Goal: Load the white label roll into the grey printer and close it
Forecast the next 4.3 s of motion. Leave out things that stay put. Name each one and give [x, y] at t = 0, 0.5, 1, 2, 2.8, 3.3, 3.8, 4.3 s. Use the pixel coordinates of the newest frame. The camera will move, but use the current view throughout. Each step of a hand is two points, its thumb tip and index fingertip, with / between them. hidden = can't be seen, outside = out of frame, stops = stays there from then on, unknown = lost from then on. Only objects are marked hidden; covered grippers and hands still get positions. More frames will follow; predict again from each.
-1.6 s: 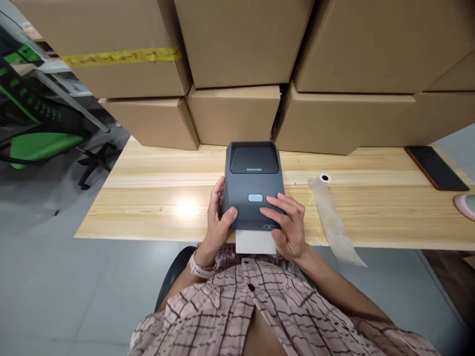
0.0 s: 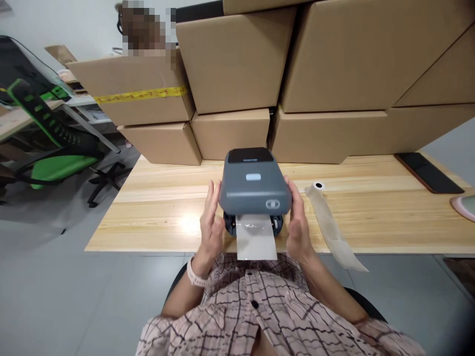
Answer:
grey label printer: [254, 190] [251, 165] stops
wide white label roll: [256, 225] [256, 225] [245, 185] [292, 164] stops
narrow white paper roll with black core: [317, 189] [317, 189] [317, 189] [317, 189] [252, 189] stops
left hand: [220, 213]/[219, 183] [236, 191]/[225, 162] [231, 192]/[228, 171] [230, 194]/[229, 170] [230, 193]/[230, 171] [235, 192]/[231, 170] [238, 185]/[231, 170] [223, 173]/[229, 174]
right hand: [290, 220]/[288, 180] [261, 106]/[282, 67] [243, 193]/[226, 165] [291, 166]/[285, 142] [250, 196]/[240, 186] [259, 221]/[246, 218] [266, 233]/[250, 225] [286, 69]/[262, 77]

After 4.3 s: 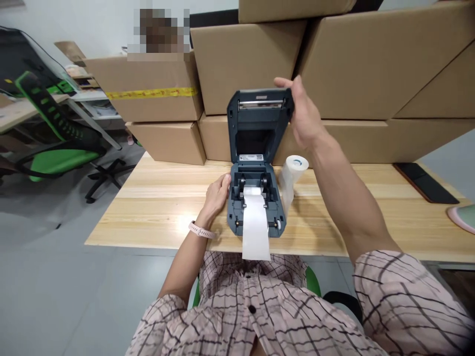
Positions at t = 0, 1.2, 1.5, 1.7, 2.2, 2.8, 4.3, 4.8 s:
grey label printer: [256, 166] [256, 195] [255, 195] [256, 193] [256, 194] [261, 186] [255, 164] [256, 164]
left hand: [229, 172]/[233, 174] [232, 234]/[236, 259] [255, 239]/[241, 258] [253, 242]/[240, 260] [228, 225]/[224, 206] [226, 184]/[224, 164] [240, 192]/[233, 165] [237, 192]/[229, 164]
right hand: [297, 77]/[273, 83] [276, 224]/[257, 212] [275, 225]/[258, 212] [266, 228]/[257, 208] [241, 244]/[250, 214] [285, 188]/[297, 143] [255, 189]/[249, 195] [256, 199]/[245, 195]

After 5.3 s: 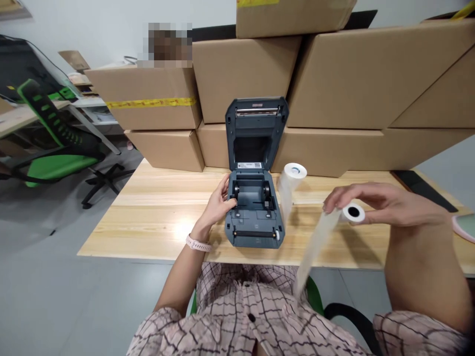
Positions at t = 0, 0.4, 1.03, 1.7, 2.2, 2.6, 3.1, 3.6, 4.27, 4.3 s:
grey label printer: [255, 173] [254, 173] [254, 172] [254, 171] [254, 172] [254, 173] [253, 204] [254, 202] [255, 206] [255, 206]
wide white label roll: [293, 178] [293, 178] [291, 175] [250, 194] stops
narrow white paper roll with black core: [352, 213] [319, 192] stops
left hand: [238, 200]/[232, 172] [238, 200]/[231, 172] [236, 201]/[230, 171] [236, 203]/[231, 171] [237, 201]/[234, 172] [237, 202]/[235, 173] [221, 194]/[220, 174] [250, 230]/[260, 210] [250, 255]/[247, 275] [250, 255]/[247, 275]
right hand: [353, 216]/[329, 210] [320, 199]/[314, 187] [294, 181]/[289, 165] [247, 207]/[241, 188] [275, 136]/[274, 139] [276, 102]/[267, 96] [279, 242]/[262, 215] [275, 245]/[263, 225] [278, 241]/[262, 224] [276, 239]/[261, 221]

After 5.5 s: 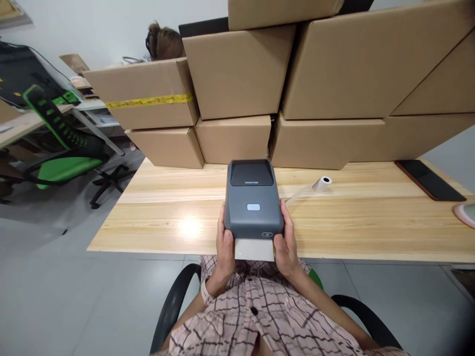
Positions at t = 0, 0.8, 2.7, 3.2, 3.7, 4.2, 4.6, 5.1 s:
grey label printer: [253, 199] [255, 193] [253, 168] stops
wide white label roll: [250, 189] [250, 189] [291, 166] [291, 170] stops
narrow white paper roll with black core: [324, 184] [324, 184] [324, 184] [324, 184] [340, 179] [246, 194] stops
left hand: [226, 227]/[222, 204] [211, 213]/[221, 188] [233, 196]/[231, 170] stops
right hand: [278, 234]/[284, 204] [278, 225]/[289, 181] [292, 173]/[282, 146] [323, 177]/[318, 152] [345, 184]/[305, 175] [242, 200]/[229, 183] [258, 228]/[249, 221] [253, 238]/[246, 227]

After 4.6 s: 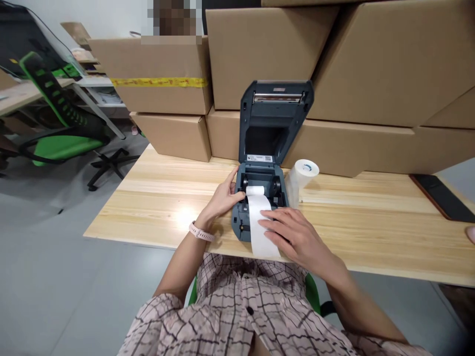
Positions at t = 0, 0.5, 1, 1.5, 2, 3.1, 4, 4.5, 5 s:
grey label printer: [265, 165] [265, 165] [265, 165] [265, 165] [265, 167] [265, 201] [263, 200] [275, 197] [268, 169]
left hand: [246, 194]/[239, 167] [248, 193]/[239, 166] [250, 192]/[238, 166] [250, 190]/[238, 167] [239, 175]/[239, 168] [233, 226]/[242, 210] [266, 253]/[261, 269] [207, 186]/[220, 198] [248, 197]/[243, 173]
right hand: [268, 233]/[258, 223] [262, 243]/[255, 230] [265, 244]/[257, 231] [270, 249]/[261, 233] [335, 70]/[301, 72] [285, 229]/[264, 213] [260, 232]/[259, 212] [296, 236]/[305, 184] [303, 78]/[301, 54]

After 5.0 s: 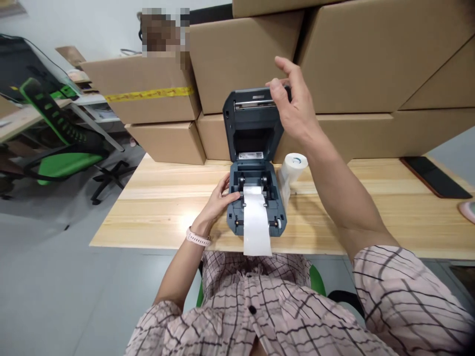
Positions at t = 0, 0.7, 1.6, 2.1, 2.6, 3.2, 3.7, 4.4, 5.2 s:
wide white label roll: [294, 167] [294, 167] [294, 167] [294, 167] [276, 173] [253, 180] [252, 187] stops
narrow white paper roll with black core: [252, 191] [251, 190] [336, 189] [330, 189] stops
left hand: [241, 193]/[235, 172] [242, 192]/[234, 168] [239, 190]/[227, 167] [236, 190]/[217, 166] [236, 190]/[220, 165] [235, 190]/[220, 165] [235, 191]/[220, 165] [235, 190]/[226, 165] [236, 189]/[232, 167]
right hand: [272, 79]/[271, 58] [253, 192]/[247, 189] [331, 192]/[331, 184] [312, 175]/[306, 150] unknown

